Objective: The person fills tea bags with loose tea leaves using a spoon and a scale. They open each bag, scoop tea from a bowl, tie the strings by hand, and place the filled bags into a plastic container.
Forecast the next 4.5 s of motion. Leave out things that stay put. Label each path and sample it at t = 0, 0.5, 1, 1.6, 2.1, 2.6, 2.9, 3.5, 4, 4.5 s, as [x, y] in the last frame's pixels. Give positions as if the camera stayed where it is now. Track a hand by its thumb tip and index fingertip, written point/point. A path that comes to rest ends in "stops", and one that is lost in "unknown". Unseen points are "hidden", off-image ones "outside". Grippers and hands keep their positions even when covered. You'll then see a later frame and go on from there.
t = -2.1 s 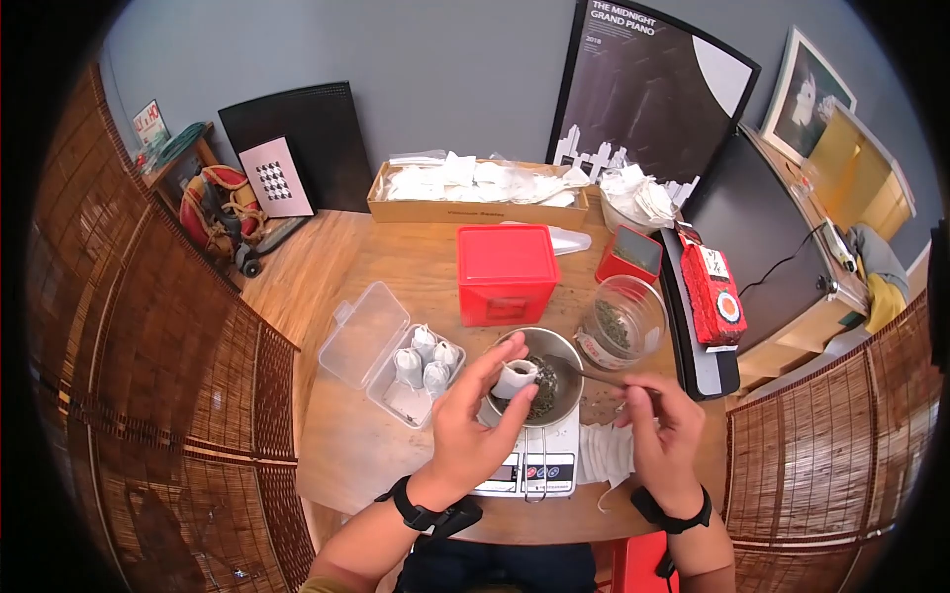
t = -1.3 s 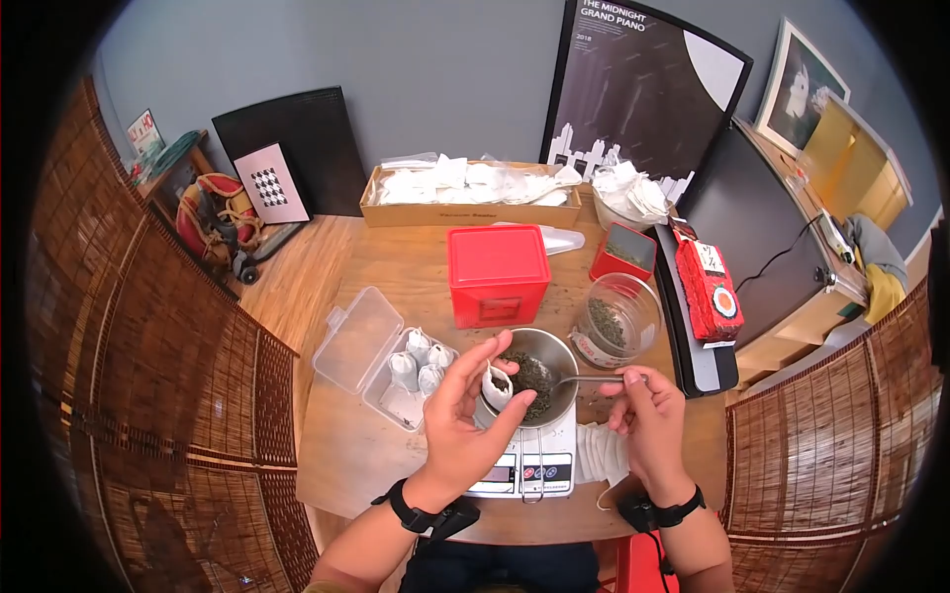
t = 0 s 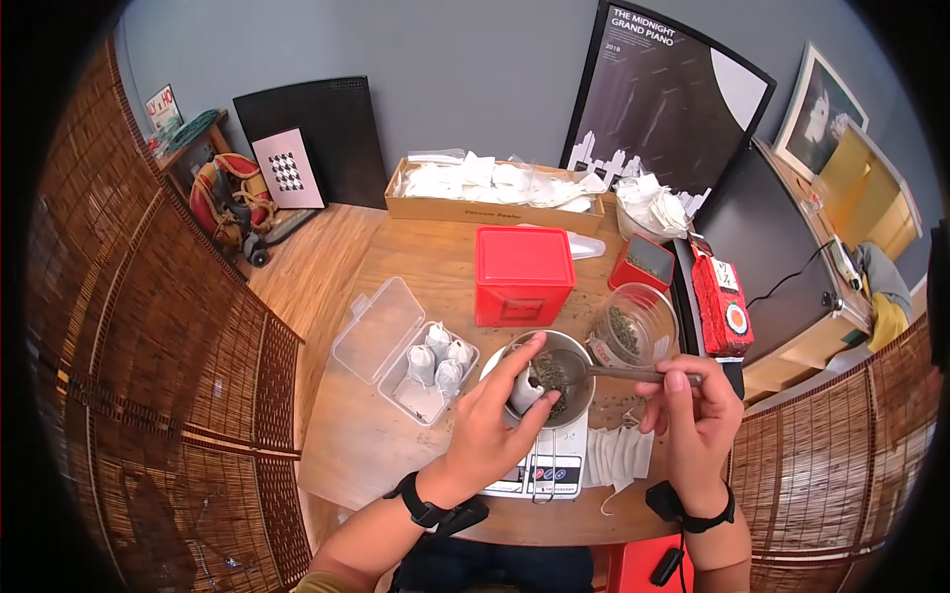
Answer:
metal spoon: [612, 372] [602, 392] [597, 373] [604, 377] [613, 367] [615, 372] [614, 379] [607, 396] [605, 399] [581, 405]
left hand: [550, 400]/[540, 340] [551, 402]/[540, 338] [552, 400]/[538, 338] [552, 401]/[540, 338] [555, 402]/[542, 336] [552, 397]/[539, 330] [552, 396]/[539, 332] [559, 403]/[540, 335] [553, 400]/[538, 335] [524, 393]/[538, 340]
right hand: [670, 374]/[659, 365] [653, 418]/[652, 399] [628, 392]/[624, 376] [649, 376]/[635, 375] [680, 360]/[662, 362] [674, 375]/[660, 368] [667, 394]/[658, 379] [646, 426]/[643, 409] [642, 428]/[640, 408] [598, 436]/[595, 419]

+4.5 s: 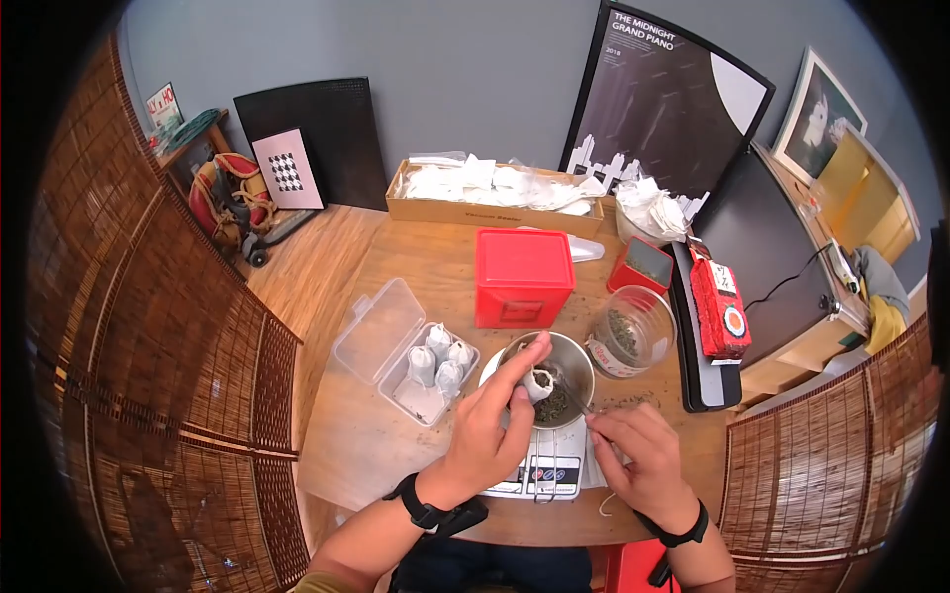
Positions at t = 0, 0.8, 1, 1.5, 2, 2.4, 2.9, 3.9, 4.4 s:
white drawstring tea bag: [537, 385] [544, 389] [542, 393] [539, 391] [542, 390] [541, 389] [554, 322] [410, 387] [411, 383]
left hand: [525, 394]/[539, 342] [524, 391]/[548, 350] [527, 390]/[549, 350] [524, 379]/[529, 359] [515, 378]/[520, 373] [517, 383]/[518, 375] [541, 402]/[525, 368] [555, 401]/[548, 340] [556, 394]/[542, 338]
right hand: [597, 437]/[594, 420] [568, 391]/[571, 378] [562, 392]/[564, 382] [556, 398]/[559, 384] [542, 410]/[549, 371] [542, 403]/[549, 374] [578, 320]/[583, 314] [413, 374]/[433, 364] [623, 360]/[621, 366]

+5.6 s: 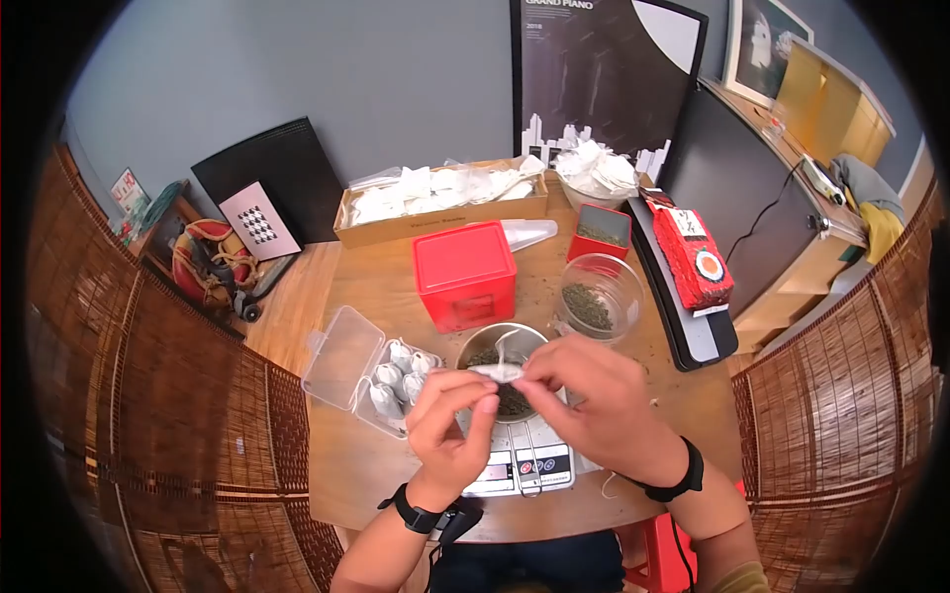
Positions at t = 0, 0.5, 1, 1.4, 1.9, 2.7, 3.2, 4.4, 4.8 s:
metal spoon: hidden hidden hidden hidden hidden [543, 399] [555, 367] [589, 298] [576, 377]
white drawstring tea bag: [499, 372] [506, 365] [489, 359] [492, 358] [472, 351] [484, 361] [478, 355] [510, 363] [465, 342]
left hand: [491, 394]/[486, 384] [495, 393]/[494, 380] [490, 388]/[497, 377] [495, 393]/[485, 376] [482, 382]/[479, 361] [462, 367]/[462, 354] [459, 373]/[455, 355] [470, 383]/[470, 365] [432, 367]/[429, 355]
right hand: [530, 382]/[537, 372] [502, 410]/[509, 379] [509, 395]/[520, 374] [520, 375]/[524, 359] [498, 377]/[500, 366] [591, 397]/[565, 373] [575, 390]/[563, 379] [577, 342]/[570, 325] [594, 382]/[573, 367]

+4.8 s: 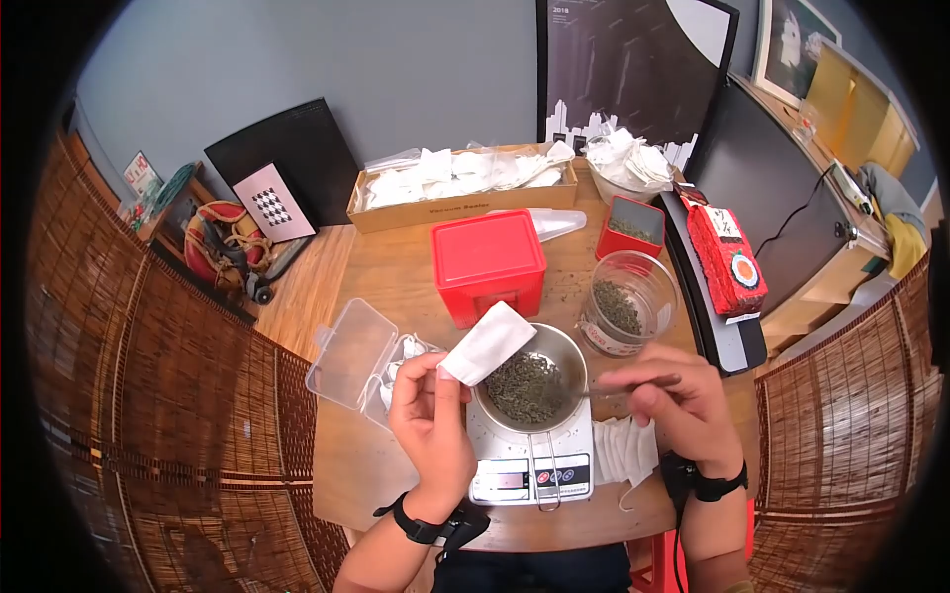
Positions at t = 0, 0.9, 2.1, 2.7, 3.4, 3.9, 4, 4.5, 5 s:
metal spoon: [609, 390] [598, 357] [587, 353] [600, 355] [605, 374] [584, 376] [581, 377] [582, 385] hidden
white drawstring tea bag: [487, 344] [484, 352] [499, 388] [509, 392] [513, 396] [512, 395] [511, 394] [505, 394] [500, 397]
left hand: [448, 371]/[445, 357] [449, 370]/[444, 362] [476, 380]/[476, 363] [505, 389]/[481, 359] [506, 391]/[489, 366] [507, 388]/[491, 364] [505, 387]/[489, 364] [492, 381]/[479, 361] [489, 381]/[473, 361]
right hand: [628, 397]/[606, 379] [621, 368]/[621, 355] [623, 332]/[607, 337] [662, 326]/[643, 332] [655, 357]/[644, 356] [606, 372]/[611, 370] [603, 377]/[610, 373] [596, 405]/[600, 388] [581, 409]/[582, 399]

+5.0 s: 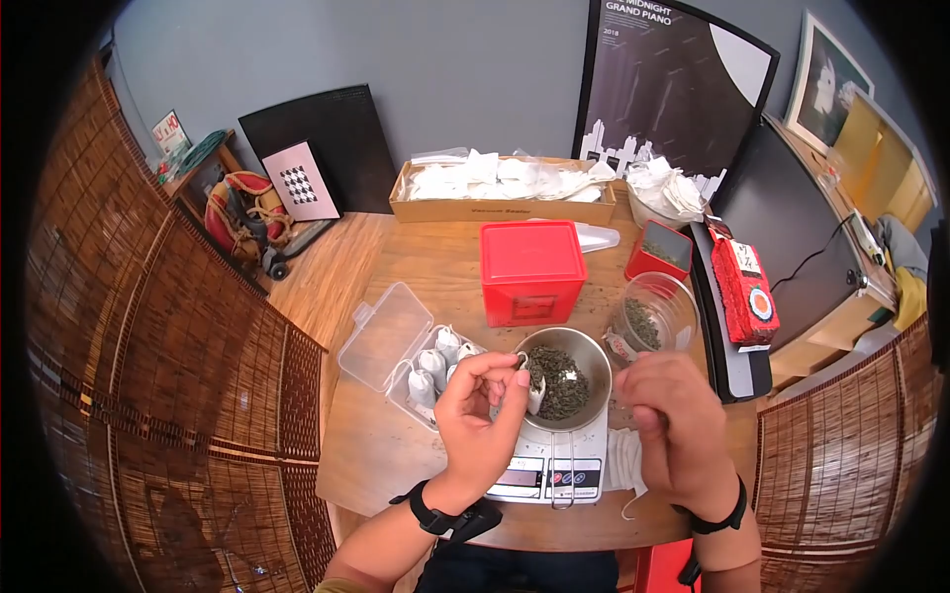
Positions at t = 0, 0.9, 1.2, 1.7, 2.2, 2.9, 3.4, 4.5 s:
metal spoon: hidden hidden hidden hidden hidden [624, 382] [613, 382] [626, 360]
white drawstring tea bag: [534, 393] [537, 387] [545, 377] [552, 388] [547, 380] [523, 367] [524, 368] [539, 383]
left hand: [525, 377]/[513, 356] [526, 377]/[513, 354] [515, 376]/[501, 333] [545, 402]/[561, 359] [552, 397]/[546, 355] [535, 378]/[523, 339] [537, 379]/[525, 339] [559, 393]/[543, 347]
right hand: [618, 408]/[622, 397] [553, 405]/[549, 386] [565, 400]/[558, 383] [572, 396]/[566, 382] [614, 378]/[612, 371] [644, 385]/[639, 376] [651, 366]/[634, 368] [684, 347]/[663, 344]

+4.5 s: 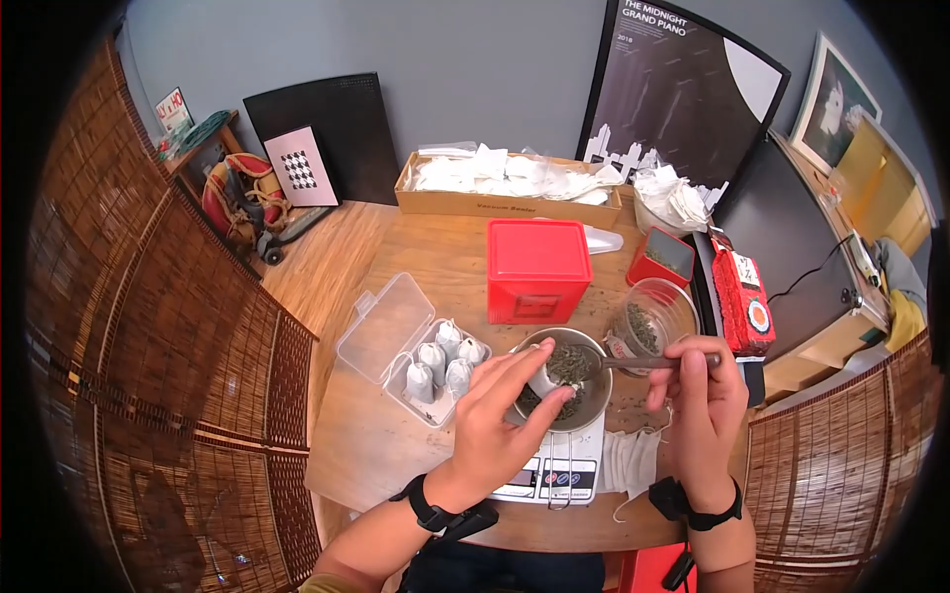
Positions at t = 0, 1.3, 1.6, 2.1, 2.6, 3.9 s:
metal spoon: [632, 363] [602, 382] [613, 379] [631, 366] [634, 368] [603, 394]
right hand: [690, 353]/[669, 350] [634, 383]/[619, 374] [662, 371]/[643, 369] [698, 353]/[677, 356] [694, 361]/[674, 360] [638, 387]/[622, 385]

